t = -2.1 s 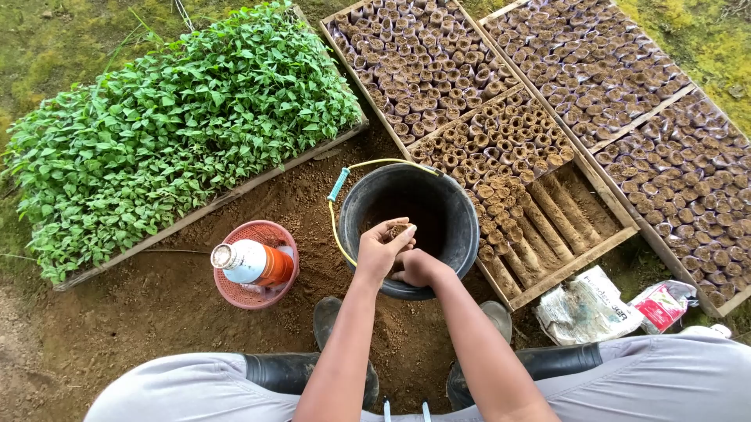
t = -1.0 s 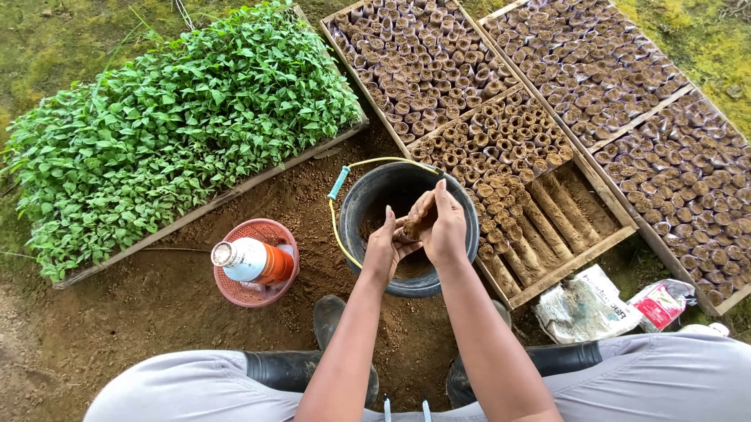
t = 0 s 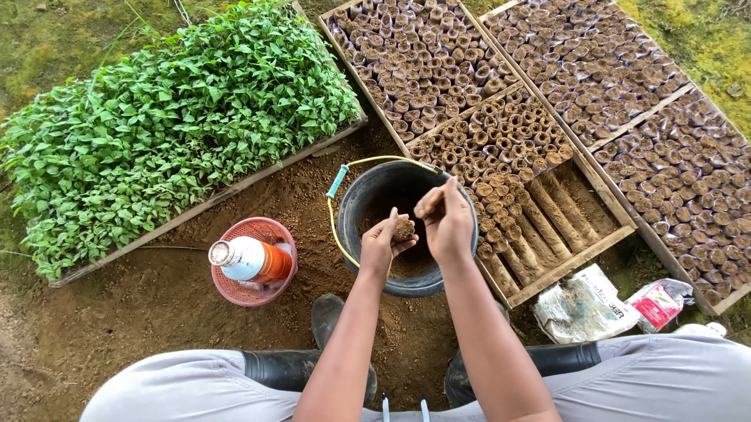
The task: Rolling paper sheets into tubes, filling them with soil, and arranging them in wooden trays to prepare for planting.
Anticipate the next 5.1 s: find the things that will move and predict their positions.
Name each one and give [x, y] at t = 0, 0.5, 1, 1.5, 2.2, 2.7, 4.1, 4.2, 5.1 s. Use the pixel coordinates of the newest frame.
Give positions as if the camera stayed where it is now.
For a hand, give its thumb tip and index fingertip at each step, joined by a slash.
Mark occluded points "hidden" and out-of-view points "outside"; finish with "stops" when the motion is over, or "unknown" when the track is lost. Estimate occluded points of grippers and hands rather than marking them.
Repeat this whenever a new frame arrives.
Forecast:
small soil-filled planting tube: [402, 230] [402, 228] [401, 227] [407, 225] [452, 224] [503, 231] [512, 242] [512, 242] hidden
left hand: [394, 212]/[406, 216] [410, 224]/[406, 216] [395, 212]/[413, 222] [408, 223]/[406, 217] [447, 201]/[458, 213] [489, 202]/[494, 215] [488, 265]/[468, 235] [489, 265]/[468, 236] [388, 209]/[384, 210]
right hand: [459, 177]/[435, 203] [442, 183]/[427, 207] [403, 219]/[403, 200] [416, 210]/[412, 196] [470, 240]/[460, 230] [508, 245]/[511, 233] [504, 249]/[511, 255] [504, 249]/[511, 255] [410, 227]/[412, 223]

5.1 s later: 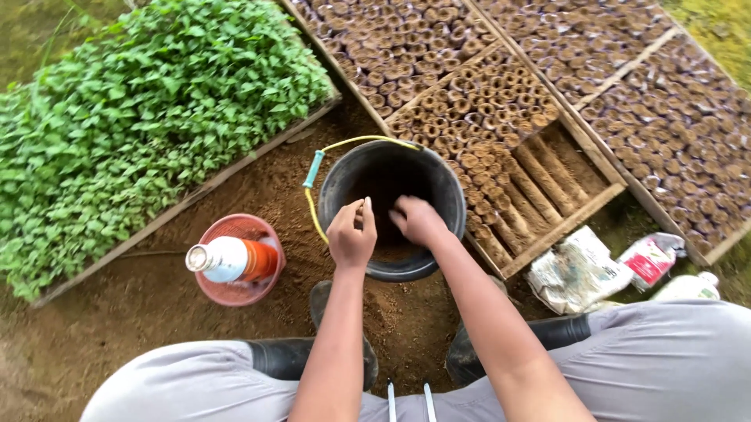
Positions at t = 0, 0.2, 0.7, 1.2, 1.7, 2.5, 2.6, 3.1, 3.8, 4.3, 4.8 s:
small translucent planting tube: hidden hidden [365, 209] [362, 215] [373, 198] [378, 202] [382, 203] [399, 190] stops
left hand: [367, 200]/[364, 201] [342, 206]/[340, 200] [337, 205]/[340, 204] [333, 207]/[344, 207] [339, 203]/[349, 213] [374, 202]/[362, 193] [379, 203]/[366, 193] [397, 203]/[386, 193] [393, 203]/[393, 197] [418, 214]/[406, 199] [419, 220]/[407, 202]
right hand: [395, 215]/[397, 210] [386, 224]/[383, 209] [375, 214]/[377, 209] [382, 223]/[374, 215] [377, 206]/[378, 199] [435, 176]/[406, 216] [416, 177]/[394, 207] [410, 182]/[404, 189] [413, 177]/[408, 184] [409, 182]/[409, 186] [407, 183]/[409, 188]

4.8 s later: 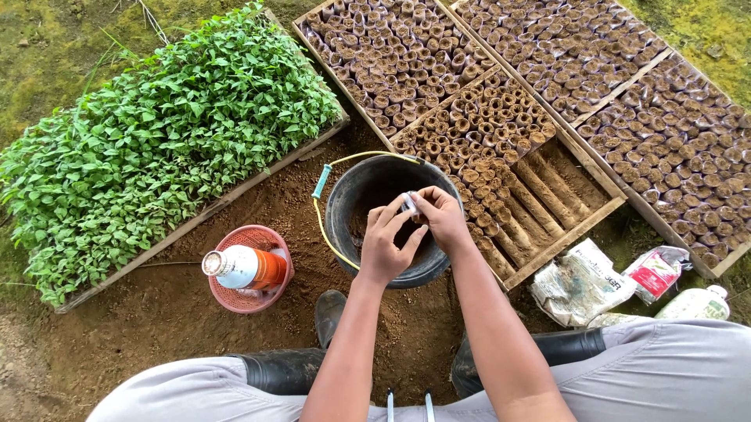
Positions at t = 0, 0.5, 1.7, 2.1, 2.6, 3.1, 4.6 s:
small translucent planting tube: [408, 203] [405, 205] [410, 206] [396, 204] [378, 213] [385, 219] [396, 226]
left hand: [424, 228]/[413, 210] [408, 217]/[405, 218] [431, 232]/[415, 216] [414, 227]/[401, 215] [391, 238]/[383, 224] [394, 244]/[389, 229] [397, 253]/[399, 233]
right hand: [413, 194]/[415, 198] [409, 195]/[410, 200] [418, 193]/[415, 198] [411, 194]/[410, 198] [399, 244]/[398, 242] [390, 271]/[394, 268] [412, 232]/[397, 227]

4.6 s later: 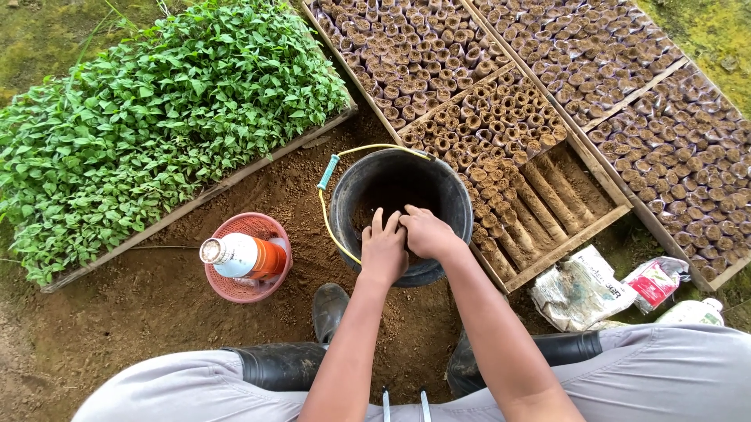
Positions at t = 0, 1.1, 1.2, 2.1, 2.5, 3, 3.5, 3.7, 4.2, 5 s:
small translucent planting tube: [400, 223] [388, 212] [389, 212] [401, 217] [407, 206] [414, 201] [394, 198] [391, 199] [395, 212] [394, 212]
left hand: [400, 250]/[403, 229] [389, 245]/[393, 222] [388, 244]/[393, 221] [398, 249]/[401, 226] [406, 241]/[407, 222] [425, 221]/[409, 184] [403, 210]/[394, 190] [398, 212]/[391, 191] [408, 221]/[402, 202] [409, 222]/[398, 200]
right hand: [417, 229]/[401, 223] [393, 265]/[394, 264] [396, 264]/[396, 259] [412, 222]/[401, 221] [416, 203]/[406, 194] [420, 198]/[410, 186] [413, 194]/[403, 185] [401, 208]/[398, 181] [400, 224]/[405, 217] [409, 218]/[412, 216]

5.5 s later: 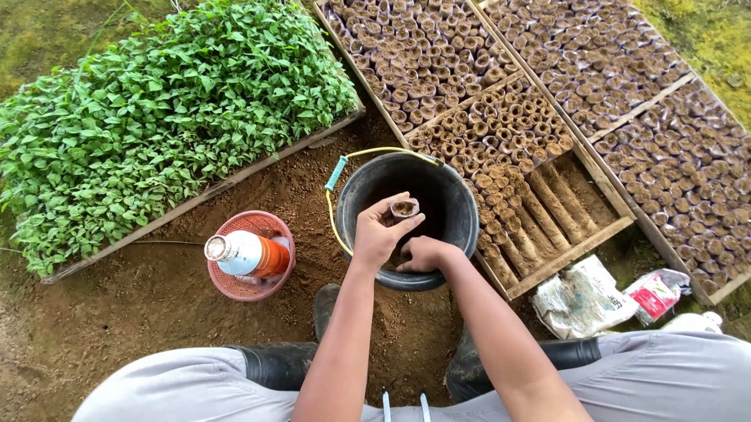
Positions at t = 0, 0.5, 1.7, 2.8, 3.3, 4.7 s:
small translucent planting tube: [405, 209] [404, 211] [420, 219] [404, 212] [404, 213] [409, 218]
left hand: [421, 221]/[407, 194] [421, 221]/[406, 193] [431, 232]/[424, 209] [421, 218]/[408, 195] [420, 219]/[406, 196] [425, 227]/[420, 205]
right hand: [399, 270]/[404, 265] [417, 213]/[413, 212] [474, 161]/[449, 189] [425, 192]/[423, 208] [416, 196]/[399, 208] [408, 212]/[411, 189]

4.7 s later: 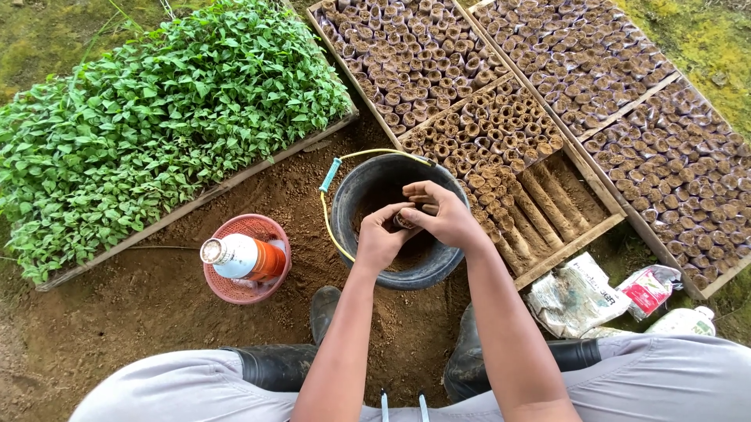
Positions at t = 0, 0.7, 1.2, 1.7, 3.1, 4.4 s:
left hand: [420, 227]/[414, 206] [421, 227]/[409, 199] [420, 225]/[407, 198] [422, 225]/[411, 201] [410, 211]/[407, 207] [399, 202]/[404, 204]
right hand: [402, 213]/[405, 190] [404, 255]/[409, 256] [395, 261]/[400, 248] [473, 159]/[449, 173] [439, 187]/[432, 205] [452, 174]/[434, 190]

